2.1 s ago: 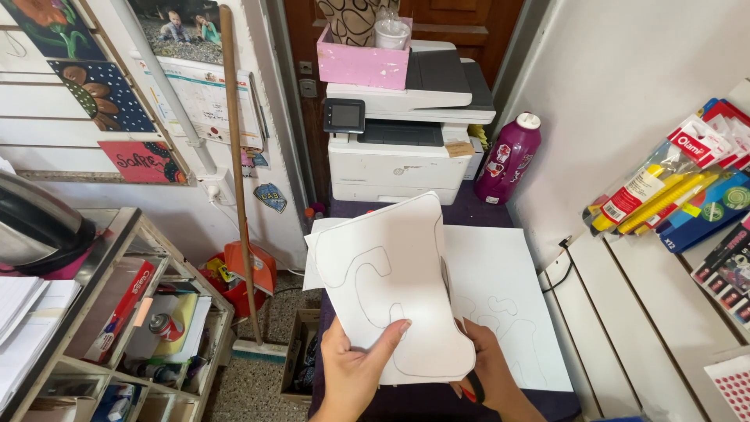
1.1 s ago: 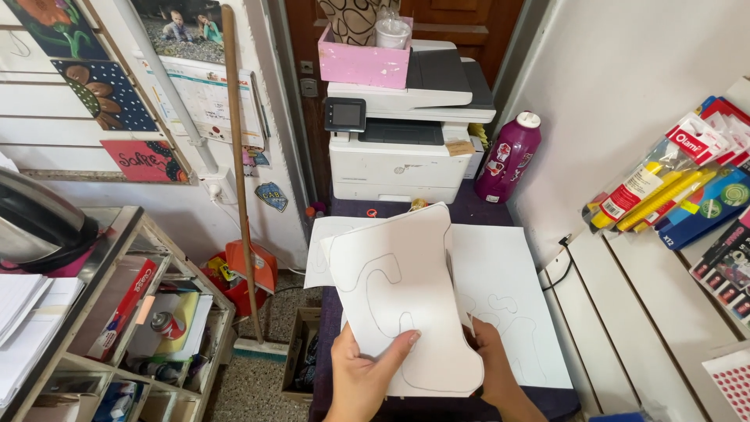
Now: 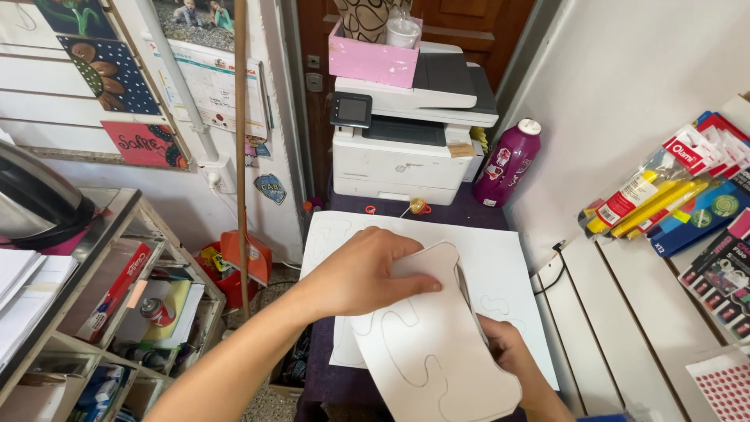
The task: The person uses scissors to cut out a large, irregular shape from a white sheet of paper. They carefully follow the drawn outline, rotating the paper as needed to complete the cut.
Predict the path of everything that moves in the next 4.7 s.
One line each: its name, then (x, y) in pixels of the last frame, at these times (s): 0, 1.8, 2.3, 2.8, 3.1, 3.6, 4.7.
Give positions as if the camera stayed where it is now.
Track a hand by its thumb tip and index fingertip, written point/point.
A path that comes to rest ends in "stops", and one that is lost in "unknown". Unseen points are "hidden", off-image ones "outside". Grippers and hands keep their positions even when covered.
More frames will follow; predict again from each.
white paper with drawn outline: (428, 340) (463, 330) (480, 312) (445, 309) (411, 294) (376, 324) (313, 267)
black and red scissors: (479, 325) hidden hidden hidden (452, 298) (460, 248) (475, 265)
left hand: (437, 283)/(386, 279) (446, 257)/(410, 272) (453, 247)/(440, 268) (439, 243)/(418, 259) (428, 246)/(398, 256) (415, 287)/(402, 256) (394, 246)/(395, 271)

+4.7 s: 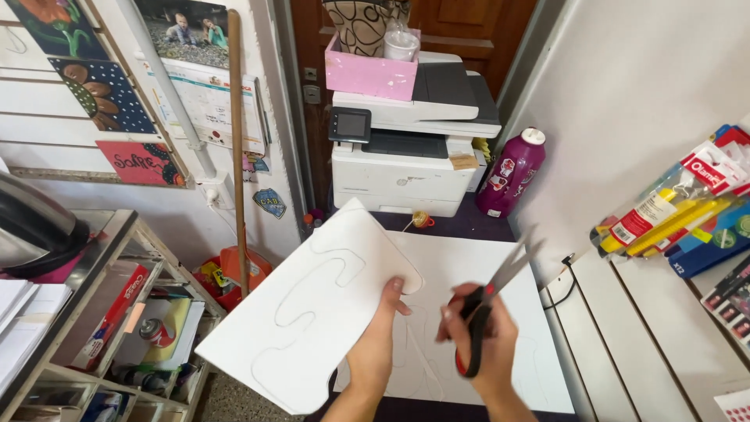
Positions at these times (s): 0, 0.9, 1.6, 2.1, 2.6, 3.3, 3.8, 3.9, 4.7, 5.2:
white paper with drawn outline: (314, 305) (355, 309) (335, 316) (329, 317) (327, 319) (342, 318) (349, 319) (353, 320) (365, 302) (372, 314)
black and red scissors: (486, 295) (444, 323) (449, 335) (458, 345) (462, 353) (468, 352) (468, 350) (470, 351) (473, 347) (478, 347)
left hand: (399, 279)/(402, 305) (433, 299)/(413, 280) (430, 304)/(404, 274) (430, 310)/(401, 280) (431, 316)/(403, 280) (441, 324)/(413, 293) (445, 331)/(425, 300) (447, 333)/(429, 305) (438, 332)/(414, 293) (427, 328)/(404, 292)
right hand: (442, 312)/(451, 296) (420, 346)/(423, 338) (426, 356)/(431, 350) (436, 370)/(442, 367) (442, 373)/(448, 371) (443, 375)/(449, 374) (443, 372)/(449, 374) (444, 373)/(450, 373) (442, 364)/(447, 366) (444, 362)/(448, 364)

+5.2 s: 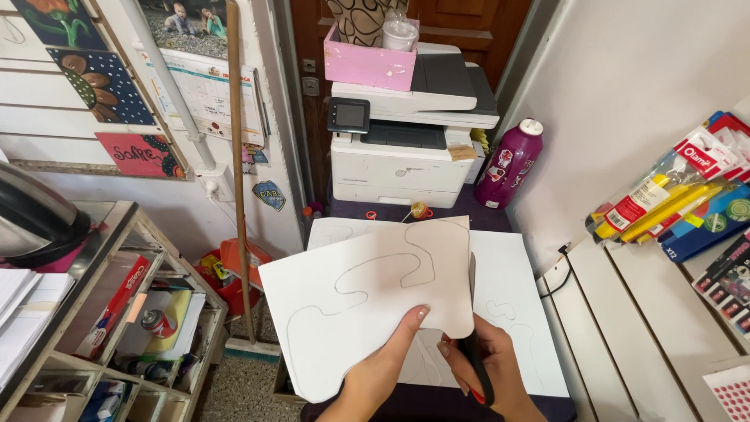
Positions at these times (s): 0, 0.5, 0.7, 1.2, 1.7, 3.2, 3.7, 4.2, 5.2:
white paper with drawn outline: (369, 295) (376, 304) (379, 302) (378, 301) (377, 305) (382, 271) (385, 275) (381, 259) (402, 255)
left hand: (422, 308)/(401, 275) (426, 315)/(402, 279) (427, 317)/(399, 284) (429, 313)/(405, 282) (419, 319)/(386, 291) (389, 303)/(372, 286) (382, 303)/(368, 286) (388, 303)/(383, 290) (393, 289)/(372, 317)
right hand: (439, 343)/(443, 344) (440, 342)/(435, 323) (440, 342)/(434, 318) (437, 335)/(433, 318) (429, 339)/(425, 319) (439, 351)/(445, 356) (446, 353)/(453, 356) (456, 355)/(463, 358) (458, 347)/(467, 352)

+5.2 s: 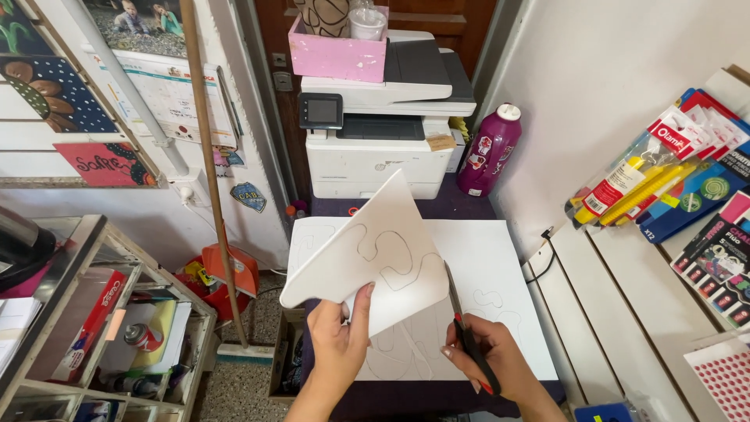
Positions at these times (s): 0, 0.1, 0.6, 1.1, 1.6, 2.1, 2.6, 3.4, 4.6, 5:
white paper with drawn outline: (377, 258) (385, 263) (393, 269) (420, 304) (421, 269) (386, 236) (413, 245) (418, 248) (430, 242) (443, 247)
black and red scissors: (459, 322) (462, 322) (463, 315) (490, 269) (508, 271) (447, 339) stops
left hand: (369, 295)/(350, 325) (372, 295)/(348, 328) (372, 293)/(346, 321) (391, 315)/(383, 312) (406, 325)/(396, 282) (383, 302)/(372, 277) (410, 308)/(408, 292) (416, 312)/(416, 295) (414, 310)/(413, 289) (411, 308)/(407, 282)
right hand: (441, 348)/(450, 352) (443, 348)/(451, 351) (446, 337)/(452, 341) (447, 294)/(462, 293) (447, 284)/(463, 285) (426, 368)/(422, 352) (427, 372)/(420, 350) (429, 372)/(426, 352) (426, 367)/(428, 361) (424, 368)/(430, 362)

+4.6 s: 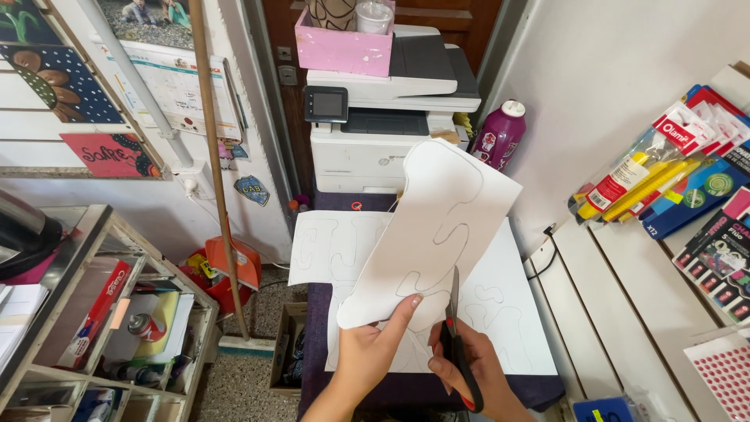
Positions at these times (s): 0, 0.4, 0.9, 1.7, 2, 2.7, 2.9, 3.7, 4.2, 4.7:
white paper with drawn outline: (434, 232) (446, 237) (445, 235) (457, 236) (463, 241) (480, 274) (482, 277) (489, 287) (481, 287) (472, 283)
left hand: (416, 298)/(416, 279) (414, 296)/(410, 271) (411, 295)/(407, 279) (421, 311)/(393, 273) (419, 306)/(399, 257) (409, 306)/(405, 242) (410, 307)/(414, 241) (420, 312)/(412, 237) (417, 310)/(402, 232) (418, 314)/(399, 236)
right hand: (427, 355)/(430, 350) (426, 357)/(431, 351) (425, 358)/(434, 353) (423, 357)/(432, 353) (424, 360)/(432, 356) (426, 371)/(439, 363) stops

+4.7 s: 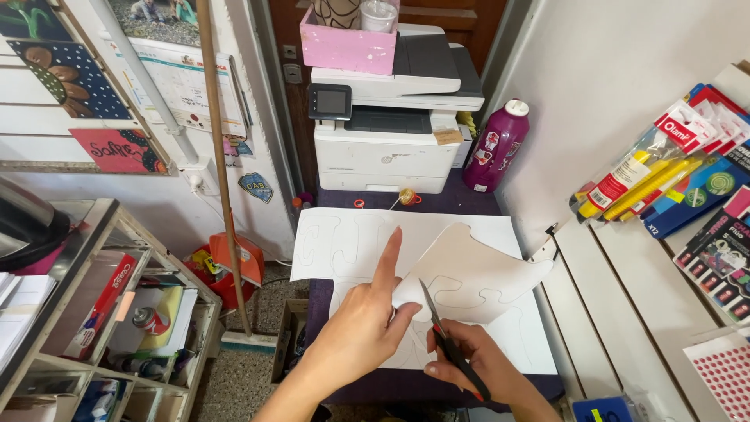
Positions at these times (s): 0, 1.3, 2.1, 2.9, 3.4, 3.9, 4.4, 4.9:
white paper with drawn outline: (471, 277) (438, 269) (418, 263) (409, 269) (405, 266) stops
black and red scissors: (439, 331) (432, 334) stops
left hand: (417, 306)/(400, 229) (402, 301)/(394, 237) (407, 313)/(378, 251) (391, 317)/(388, 300) (401, 317)/(394, 298) (402, 318)/(395, 300) (405, 320)/(394, 304) (403, 319)/(388, 298)
right hand: (423, 367)/(432, 356) (412, 367)/(423, 356) (410, 365)/(418, 361) (407, 373)/(417, 366) (407, 364)/(415, 361) stops

